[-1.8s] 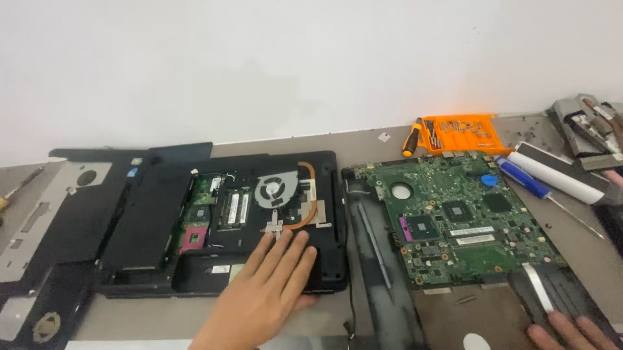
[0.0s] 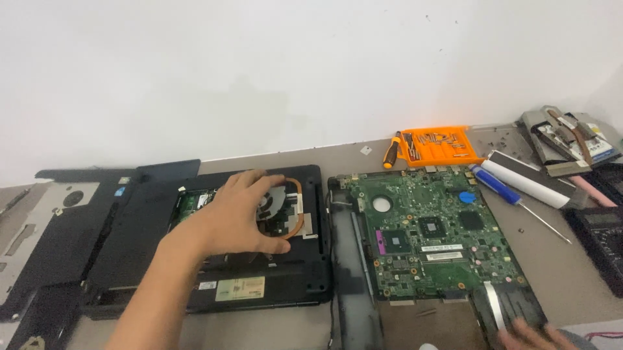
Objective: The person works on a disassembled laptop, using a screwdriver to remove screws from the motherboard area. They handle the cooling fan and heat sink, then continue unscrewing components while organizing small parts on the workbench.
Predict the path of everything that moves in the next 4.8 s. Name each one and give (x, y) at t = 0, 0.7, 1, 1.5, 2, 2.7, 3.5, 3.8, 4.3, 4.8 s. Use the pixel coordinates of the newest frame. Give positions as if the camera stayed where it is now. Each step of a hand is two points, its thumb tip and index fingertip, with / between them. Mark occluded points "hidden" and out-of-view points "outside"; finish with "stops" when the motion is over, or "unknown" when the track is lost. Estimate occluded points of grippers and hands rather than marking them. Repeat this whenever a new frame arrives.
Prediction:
cooling fan with copper heat sink: (280, 210) (270, 204) (271, 203) (367, 197) (404, 205) (409, 207) (413, 208) (412, 207) (407, 209) (402, 210)
left hand: (286, 249)/(284, 178) (281, 238)/(275, 156) (280, 232)/(279, 161) (379, 242)/(372, 142) (419, 240)/(410, 162) (430, 237)/(412, 158) (439, 232)/(412, 158) (424, 213)/(410, 161) (385, 196)/(377, 175) (359, 204)/(371, 186)

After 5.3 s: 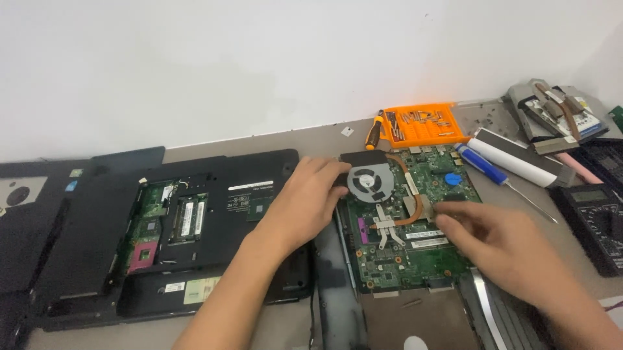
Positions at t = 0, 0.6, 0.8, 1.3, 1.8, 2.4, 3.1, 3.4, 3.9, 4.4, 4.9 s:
right hand: (442, 222)/(434, 213) (434, 211)/(426, 209) (436, 213)/(427, 212) (437, 214)/(427, 213) (439, 216)/(427, 212) (423, 212)/(417, 207) (399, 211)/(395, 205) (398, 216)/(396, 214) (392, 213)/(392, 212) (395, 213)/(395, 213) (397, 214)/(401, 216)

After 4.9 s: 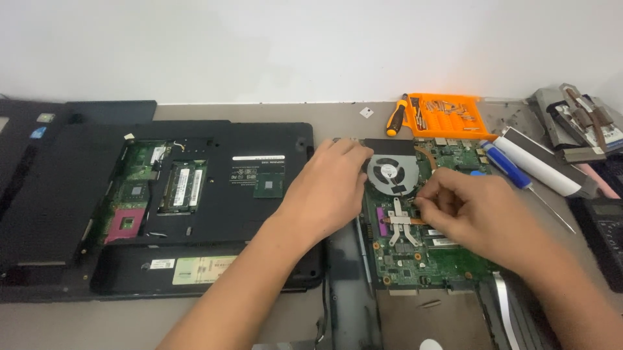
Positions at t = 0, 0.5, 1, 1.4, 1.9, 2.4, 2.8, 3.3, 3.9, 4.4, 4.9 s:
left hand: (360, 175)/(370, 156) (360, 175)/(370, 156) (359, 175)/(368, 159) (358, 175)/(368, 161) (356, 176)/(366, 168) (355, 176)/(365, 167) (355, 176)/(365, 169) (356, 175)/(366, 168) (356, 174)/(365, 169) (355, 174)/(362, 174) (350, 177)/(361, 177)
right hand: (423, 209)/(427, 211) (430, 206)/(423, 201) (416, 205)/(414, 204) (420, 205)/(434, 212) (418, 207)/(424, 213) (419, 207)/(426, 217) (418, 209)/(419, 210) (413, 208)/(424, 219) (428, 229)/(443, 235) (414, 249)/(441, 252) (412, 246)/(438, 251)

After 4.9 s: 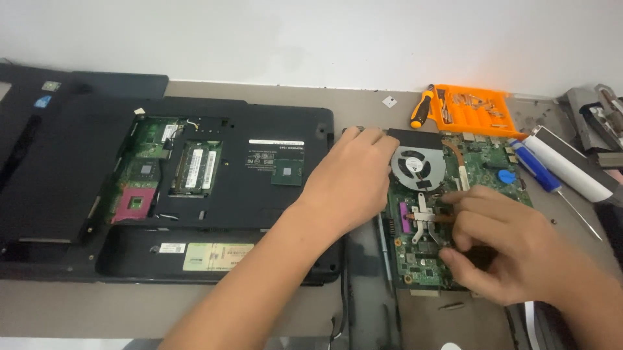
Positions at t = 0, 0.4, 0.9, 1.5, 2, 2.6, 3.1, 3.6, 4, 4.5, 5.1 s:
cooling fan with copper heat sink: (427, 181) (428, 180) (429, 180) (427, 180) (430, 181) (435, 182) (433, 181) (438, 178) (440, 179) (439, 185) (439, 185)
left hand: (375, 169)/(386, 169) (374, 168)/(386, 169) (372, 168)/(386, 169) (373, 171)/(385, 169) (378, 166)/(389, 166) (389, 166)/(399, 145) (388, 162)/(402, 143) (392, 164)/(407, 143) (396, 162)/(406, 145) (385, 149)/(390, 125) (388, 191)/(363, 187)
right hand: (445, 246)/(474, 254) (440, 253)/(474, 260) (440, 256)/(471, 257) (434, 259)/(467, 258) (446, 254)/(470, 257) (464, 242)/(459, 224) (450, 242)/(446, 222) (508, 213)/(485, 204) (511, 216)/(497, 214) (488, 222)/(489, 218) (493, 213)/(478, 211)

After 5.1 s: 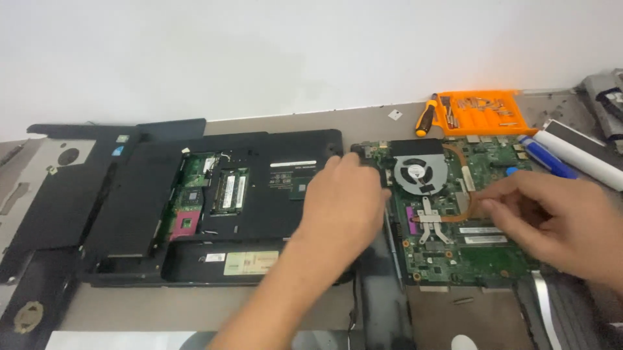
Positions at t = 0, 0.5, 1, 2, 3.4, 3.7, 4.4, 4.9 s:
slim gray precision screwdriver: (392, 243) (407, 179) (557, 175) (572, 176) (585, 188) (575, 193) (532, 309) (590, 302)
left hand: (387, 196)/(366, 194) (406, 191)/(391, 206) (456, 207)/(448, 172) (323, 214)/(335, 207) (328, 223)/(335, 204) (329, 222)/(335, 205) (482, 326)/(427, 329) (490, 349)/(460, 335)
right hand: (488, 207)/(476, 207) (509, 203)/(493, 195) (515, 195)/(515, 209) (530, 197)/(533, 204) (549, 206)/(558, 178) (555, 206)/(578, 190) (543, 316)/(526, 310) (621, 306)/(609, 304)

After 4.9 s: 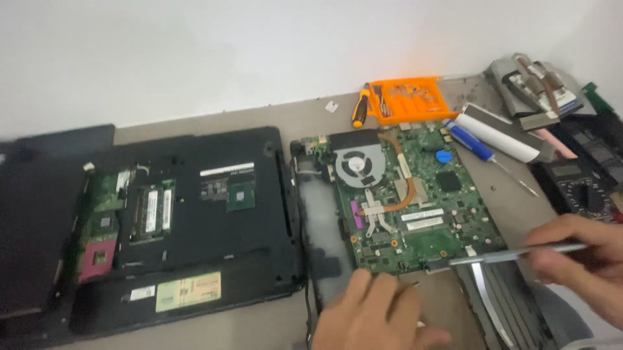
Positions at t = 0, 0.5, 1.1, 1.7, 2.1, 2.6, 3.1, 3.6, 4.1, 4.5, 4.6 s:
slim gray precision screwdriver: (508, 257) (483, 256) (482, 266) (519, 188) (509, 188) (500, 182) (482, 170) (482, 172) (481, 156) (452, 143) (449, 143)
small metal screwdriver bit: (412, 275) (418, 270) (415, 279) (434, 201) (432, 202) (431, 203) hidden hidden hidden hidden hidden
left hand: (434, 322)/(407, 315) (409, 280)/(400, 281) (414, 285)/(400, 286) (437, 322)/(406, 318) (366, 294)/(363, 303) (297, 254)/(304, 257) (291, 251)/(295, 240) (294, 249)/(303, 243) (288, 253)/(302, 258) (292, 261)/(306, 267) (293, 261)/(307, 266)
right hand: (532, 257)/(523, 256) (505, 253)/(498, 254) (495, 274)/(492, 260) (528, 195)/(530, 184) (515, 191)/(517, 186) (501, 190)/(507, 184) (464, 185)/(483, 151) (466, 197)/(486, 159) (464, 178)/(464, 164) (445, 157)/(446, 141) (443, 156)/(443, 141)

